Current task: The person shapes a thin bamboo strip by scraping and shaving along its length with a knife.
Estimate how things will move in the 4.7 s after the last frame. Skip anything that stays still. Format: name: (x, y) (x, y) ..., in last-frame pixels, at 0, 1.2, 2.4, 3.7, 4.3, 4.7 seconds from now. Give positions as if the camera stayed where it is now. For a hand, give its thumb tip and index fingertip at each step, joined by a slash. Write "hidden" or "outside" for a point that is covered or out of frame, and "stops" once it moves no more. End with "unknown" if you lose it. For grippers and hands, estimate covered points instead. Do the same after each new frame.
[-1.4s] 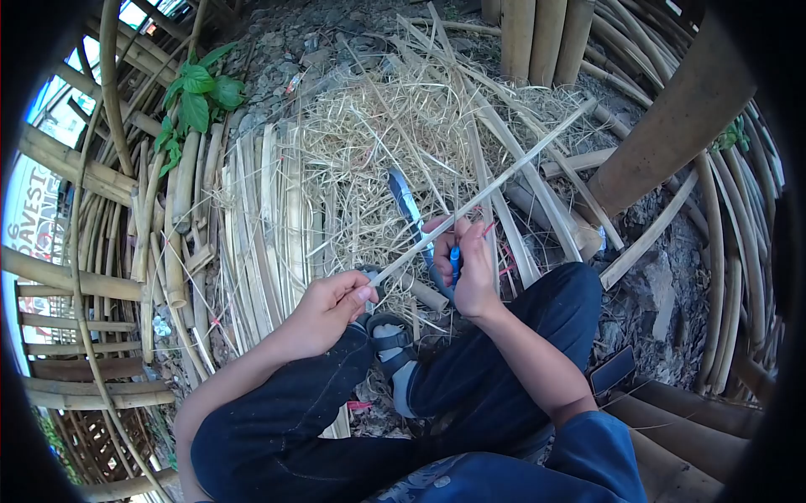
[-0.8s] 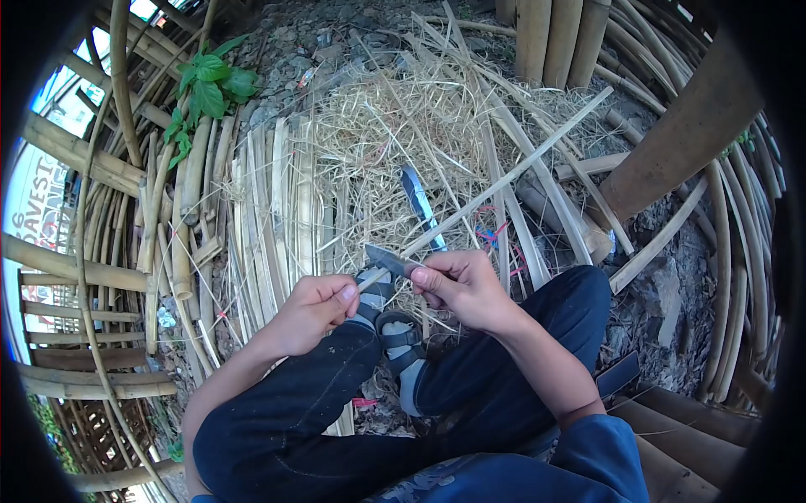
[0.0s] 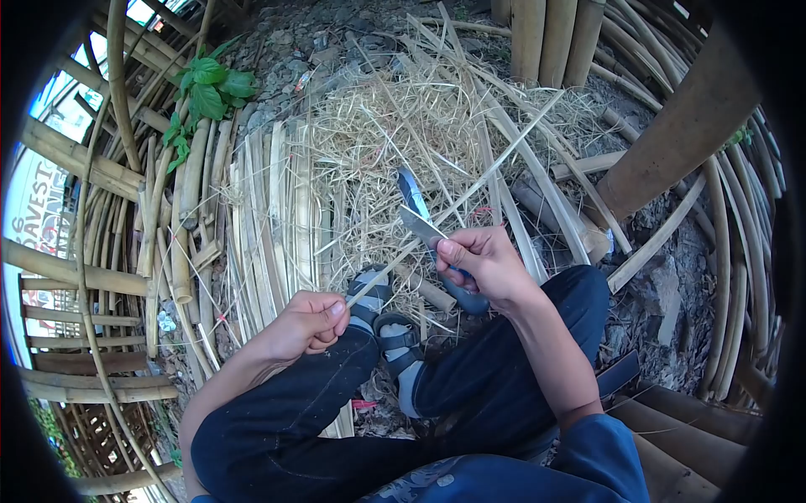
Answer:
long thin bamboo strip: (401, 257) hidden (412, 257) (378, 259) (377, 255) (374, 253)
small knife with blue handle: (436, 240) (409, 275) (481, 204) (408, 255) (426, 242) (446, 224)
right hand: (437, 242)/(437, 266) (417, 274)/(423, 289) (485, 204)/(480, 230) (412, 252)/(409, 278) (433, 238)/(430, 266) (453, 221)/(451, 247)

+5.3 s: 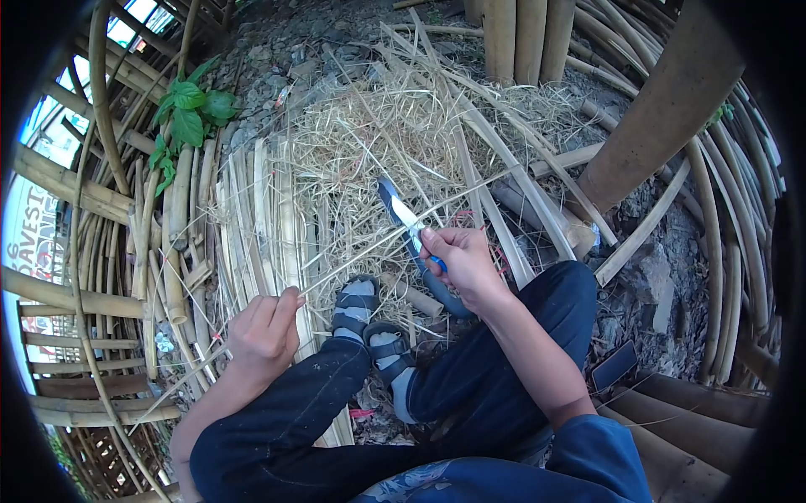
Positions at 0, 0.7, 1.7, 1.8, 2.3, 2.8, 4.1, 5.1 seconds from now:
long thin bamboo strip: (346, 265) (346, 269) (344, 260) (346, 260) (349, 261) (349, 260) (394, 252) (381, 267)
small knife with blue handle: (417, 230) (393, 256) (418, 229) (412, 237) (411, 238) (439, 218) (538, 204) (370, 282)
left hand: (291, 305)/(294, 293) (292, 304)/(297, 289) (287, 304)/(294, 289) (289, 304)/(294, 290) (294, 302)/(298, 290) (286, 304)/(292, 291) (307, 314)/(307, 304) (335, 305)/(339, 299)
right hand: (426, 226)/(422, 251) (397, 253)/(398, 282) (426, 225)/(424, 256) (418, 232)/(415, 264) (416, 235)/(415, 263) (446, 213)/(447, 242) (537, 181)/(517, 180) (377, 282)/(389, 315)

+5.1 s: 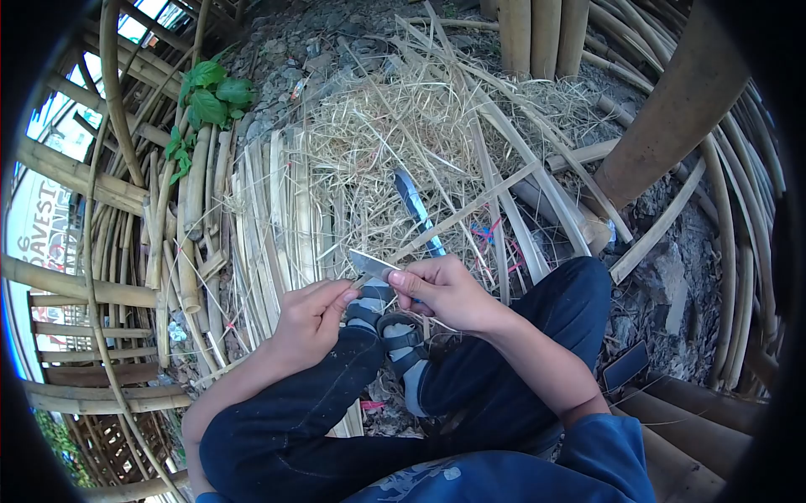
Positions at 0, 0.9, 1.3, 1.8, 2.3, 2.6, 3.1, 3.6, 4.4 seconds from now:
long thin bamboo strip: (397, 257) (357, 254) (364, 264) (363, 263) (330, 252) (326, 245) (400, 278) (408, 265) (381, 269)
small knife with blue handle: (385, 272) (450, 211) (403, 254) (407, 253) (503, 195) (469, 192) (376, 294) (393, 277) (419, 248)
left hand: (349, 294)/(354, 288) (324, 286)/(326, 280) (333, 290)/(336, 282) (335, 290)/(337, 285) (300, 288)/(302, 282) (296, 281)/(297, 275) (351, 310)/(353, 320) (353, 309)/(350, 326) (342, 304)/(340, 330)
right hand: (393, 271)/(404, 305) (442, 222)/(448, 246) (396, 263)/(423, 271) (404, 258)/(437, 259) (501, 192)/(516, 217) (467, 196)/(472, 215) (381, 299)/(379, 327) (395, 286)/(402, 315) (422, 253)/(425, 290)

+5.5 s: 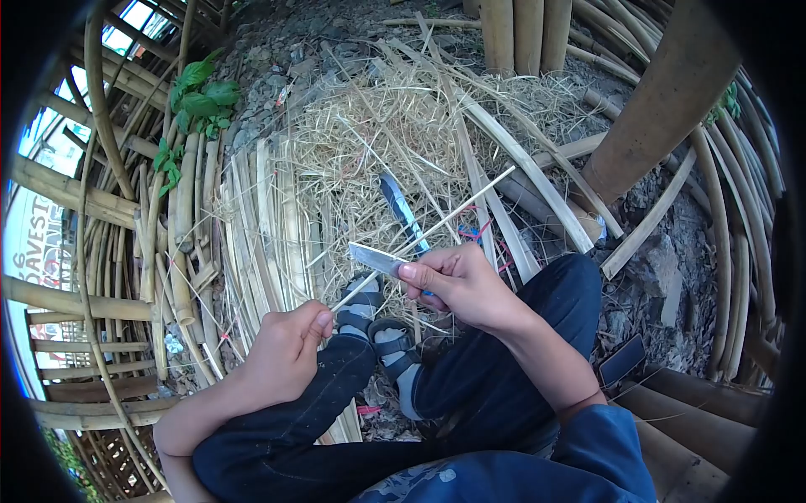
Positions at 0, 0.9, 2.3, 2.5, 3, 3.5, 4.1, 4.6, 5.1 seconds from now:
long thin bamboo strip: (361, 287) (354, 262) (347, 251) (372, 267) (363, 288) (374, 281) (362, 272) (357, 260) (340, 243)
small knife with blue handle: (393, 267) (463, 203) (500, 192) (458, 235) (408, 270) (471, 204) (405, 253) (445, 213) (531, 162)
left hand: (324, 314)/(324, 331) (302, 310)/(303, 332) (299, 306)/(303, 333) (320, 314)/(323, 340) (321, 324)/(315, 359) (319, 331)/(309, 366) (323, 316)/(314, 344) (309, 310)/(300, 329) (287, 302)/(282, 325)
right hand: (402, 267)/(412, 297) (462, 213)/(456, 244) (495, 178)/(480, 201) (443, 225)/(432, 236) (418, 272)/(422, 293) (478, 204)/(476, 226) (411, 258)/(416, 283) (449, 216)/(450, 240) (536, 166)/(527, 187)

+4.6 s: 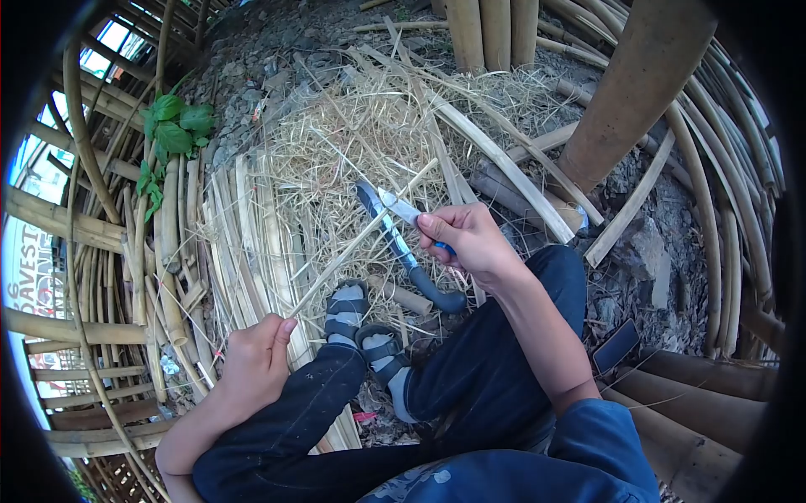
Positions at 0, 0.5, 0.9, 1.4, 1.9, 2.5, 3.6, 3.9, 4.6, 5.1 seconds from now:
long thin bamboo strip: (331, 269) (313, 254) (336, 284) (333, 290) (338, 290) (322, 282) (267, 287) (243, 284) (322, 263) (344, 282)
small knife with blue handle: (413, 216) (500, 157) (402, 231) (493, 162) (401, 229) (489, 157) (567, 178) (547, 189) (319, 306) (336, 312)
left hand: (288, 322)/(282, 340) (267, 315)/(264, 338) (290, 335)/(285, 364) (278, 340)/(272, 370) (286, 343)/(283, 376) (278, 333)/(277, 368) (226, 315)/(221, 308) (219, 309)/(214, 302) (297, 315)/(300, 308) (308, 329)/(318, 335)
right hand: (417, 219)/(420, 243) (506, 160)/(497, 183) (407, 232)/(414, 259) (498, 160)/(495, 190) (405, 238)/(408, 263) (488, 160)/(487, 192) (578, 142)/(562, 147) (562, 152)/(539, 158) (331, 303)/(327, 328) (326, 328)/(355, 311)

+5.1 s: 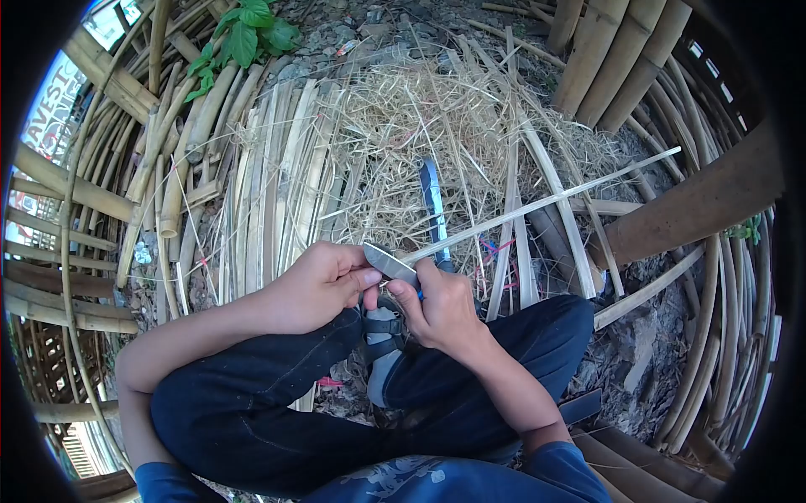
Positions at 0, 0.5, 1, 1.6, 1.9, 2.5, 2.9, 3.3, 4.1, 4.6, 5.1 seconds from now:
long thin bamboo strip: (435, 248) (441, 239) (443, 225) (443, 239) (410, 243) (425, 235) (419, 248) (432, 239) stops
small knife with blue handle: (403, 273) (429, 248) (430, 248) (412, 256) (439, 239) (528, 198) (448, 238) (492, 208) (487, 208) (513, 200) (515, 199)
left hand: (374, 279)/(379, 289) (375, 270)/(384, 282) (367, 262)/(374, 279) (374, 268)/(378, 286) (369, 262)/(369, 280) (351, 268)/(354, 286) (363, 270)/(366, 292) (355, 275)/(357, 295) (344, 271)/(347, 294) (338, 275)/(340, 298) (335, 277)/(340, 300)
right hand: (389, 285)/(419, 279) (421, 259)/(436, 274) (419, 258)/(445, 271) (404, 266)/(427, 279) (430, 249)/(450, 266) (521, 205)/(514, 235) (445, 246)/(459, 265) (493, 218)/(491, 247) (486, 221)/(485, 249) (515, 208)/(506, 240) (520, 205)/(514, 240)

